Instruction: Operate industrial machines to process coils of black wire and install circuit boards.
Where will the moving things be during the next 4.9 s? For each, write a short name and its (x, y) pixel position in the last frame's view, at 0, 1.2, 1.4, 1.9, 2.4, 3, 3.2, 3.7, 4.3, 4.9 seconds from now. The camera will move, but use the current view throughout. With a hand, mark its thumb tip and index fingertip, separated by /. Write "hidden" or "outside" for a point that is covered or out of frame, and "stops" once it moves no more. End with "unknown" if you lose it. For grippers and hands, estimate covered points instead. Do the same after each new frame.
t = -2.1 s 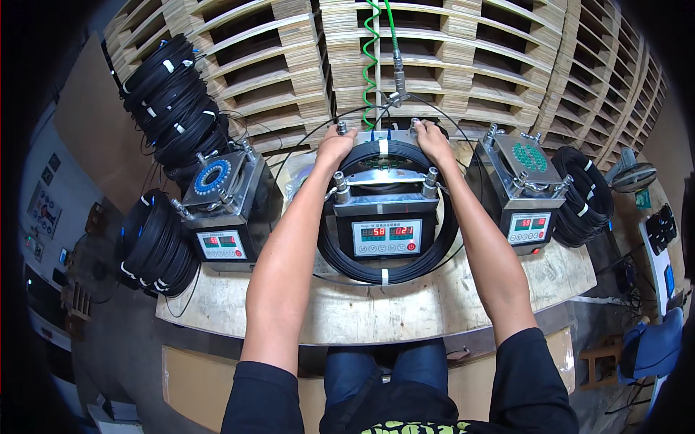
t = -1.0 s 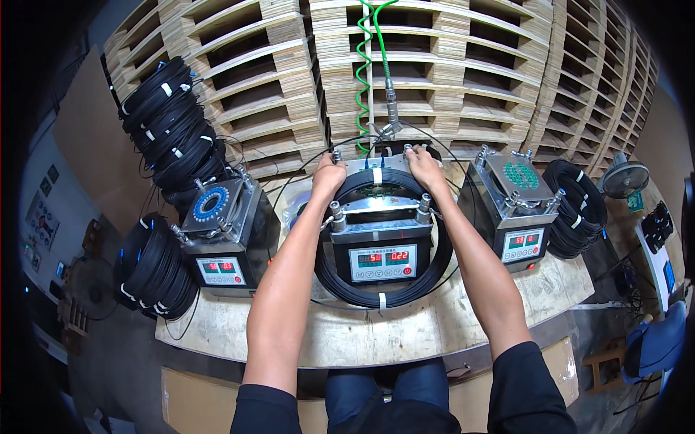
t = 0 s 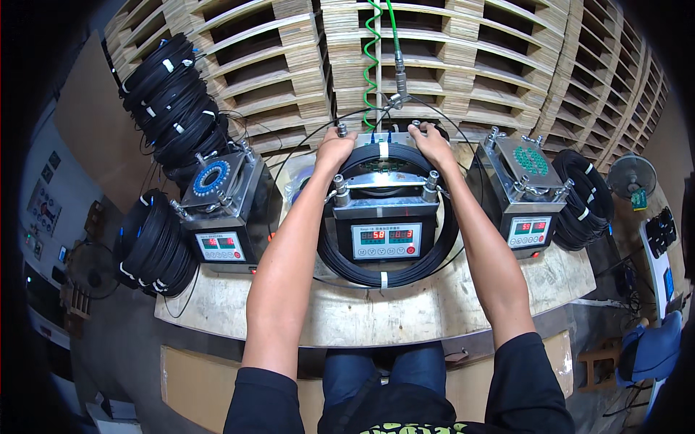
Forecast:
right hand: (408, 126)/(422, 125) (409, 127)/(419, 127) (413, 128)/(420, 127) (412, 128)/(419, 128) (413, 130)/(417, 128) (413, 133)/(419, 128) (412, 133)/(419, 127) (414, 132)/(419, 128) (416, 133)/(420, 128) (421, 135)/(420, 127)

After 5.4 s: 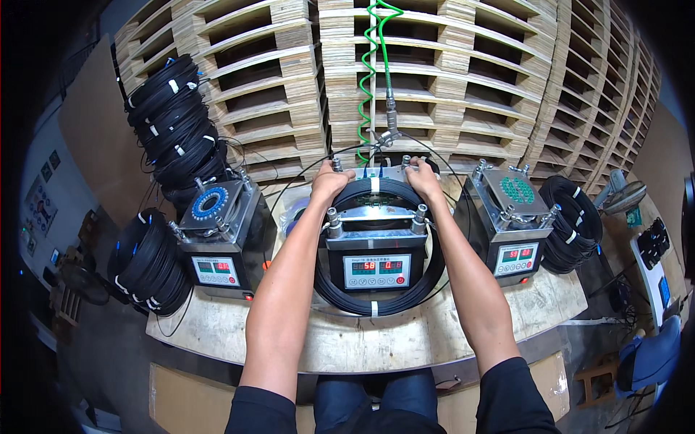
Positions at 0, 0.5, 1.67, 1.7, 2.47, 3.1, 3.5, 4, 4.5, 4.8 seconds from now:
right hand: (406, 167)/(409, 161) (406, 168)/(410, 162) (407, 165)/(422, 154) (406, 166)/(422, 154) (408, 164)/(415, 159) (412, 164)/(416, 164) (403, 154)/(410, 168) (414, 153)/(411, 159) (400, 155)/(412, 164) (400, 157)/(410, 159)

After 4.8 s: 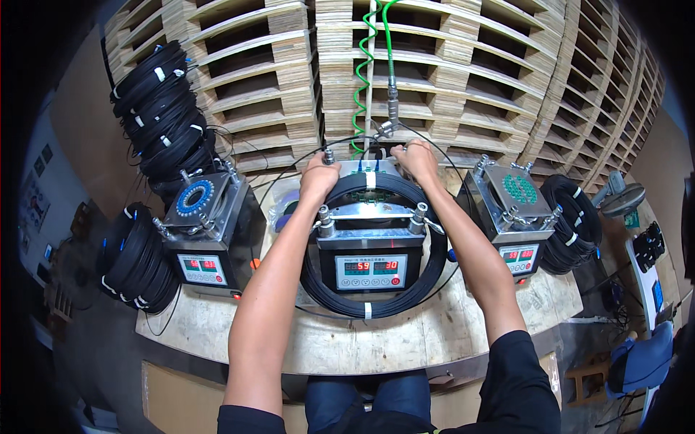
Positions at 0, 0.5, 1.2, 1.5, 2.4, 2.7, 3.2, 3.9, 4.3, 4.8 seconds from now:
left hand: (337, 165)/(322, 155) (338, 164)/(323, 153) (321, 149)/(327, 153) (329, 142)/(326, 143) (325, 134)/(340, 147) (319, 207)/(311, 192) (317, 228)/(312, 229) (333, 238)/(319, 220) (333, 241)/(305, 192) (331, 232)/(317, 193)
right hand: (397, 149)/(408, 151) (396, 152)/(382, 149) (406, 163)/(409, 144) (406, 162)/(405, 148) (405, 160)/(408, 145) (407, 158)/(410, 145) (409, 157)/(409, 143) (431, 185)/(442, 188) (430, 221)/(440, 209) (416, 223)/(420, 222)

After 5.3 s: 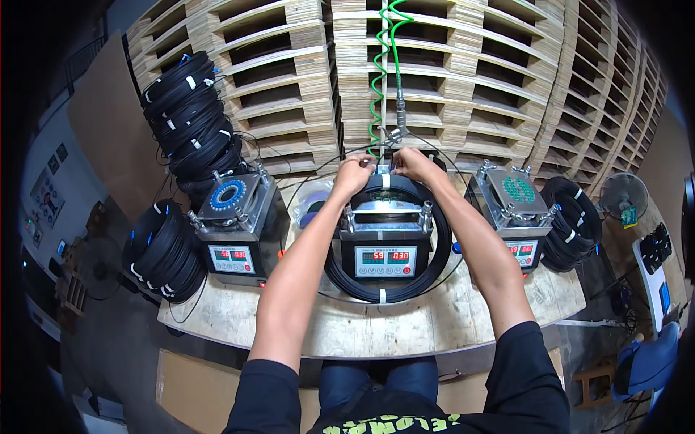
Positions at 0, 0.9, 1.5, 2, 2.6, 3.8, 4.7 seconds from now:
coil of black cable with white tape: (386, 238) (386, 238) (386, 238) (386, 238) (386, 238) (384, 238) (381, 331)
left hand: (375, 167)/(373, 161) (376, 175)/(372, 165) (374, 158)/(373, 153) (301, 185)/(303, 179) (308, 199)/(312, 196) (332, 236)/(320, 219) (322, 317)/(314, 300)
right hand: (393, 177)/(394, 167) (402, 163)/(406, 153) (403, 154)/(406, 153) (460, 157)/(438, 128) (441, 191)/(434, 183) (438, 213)/(438, 202) (443, 298)/(445, 290)

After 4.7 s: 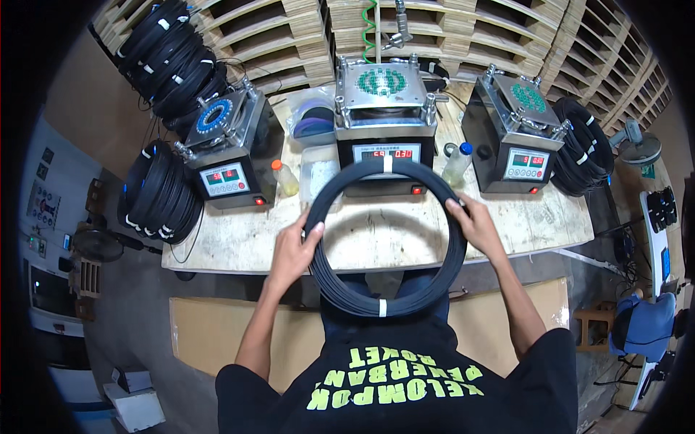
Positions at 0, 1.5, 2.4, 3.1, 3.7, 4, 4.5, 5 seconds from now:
coil of black cable with white tape: (386, 237) (385, 256) stops
square metal fixture plate with green sockets: (381, 82) (381, 82) (360, 45) (342, 47) (335, 47) stops
metal spray gun on green coiled hose: (401, 27) (401, 27) (401, 27) (401, 27) (401, 31) (406, 27) (411, 51) (435, 54)
left hand: (321, 225)/(312, 208) (319, 108)/(320, 110) (349, 88)/(342, 71) (335, 86)/(326, 100) (333, 89)/(327, 106) (331, 87)/(334, 92) (327, 80)/(306, 71) (327, 85)/(306, 70)
right hand: (451, 201)/(453, 193) (444, 91)/(440, 98) (392, 29)/(392, 39) (369, 31)/(374, 38) (394, 38)/(404, 26) (397, 24)/(405, 25) (396, 56)/(389, 47) (423, 58)/(417, 50)

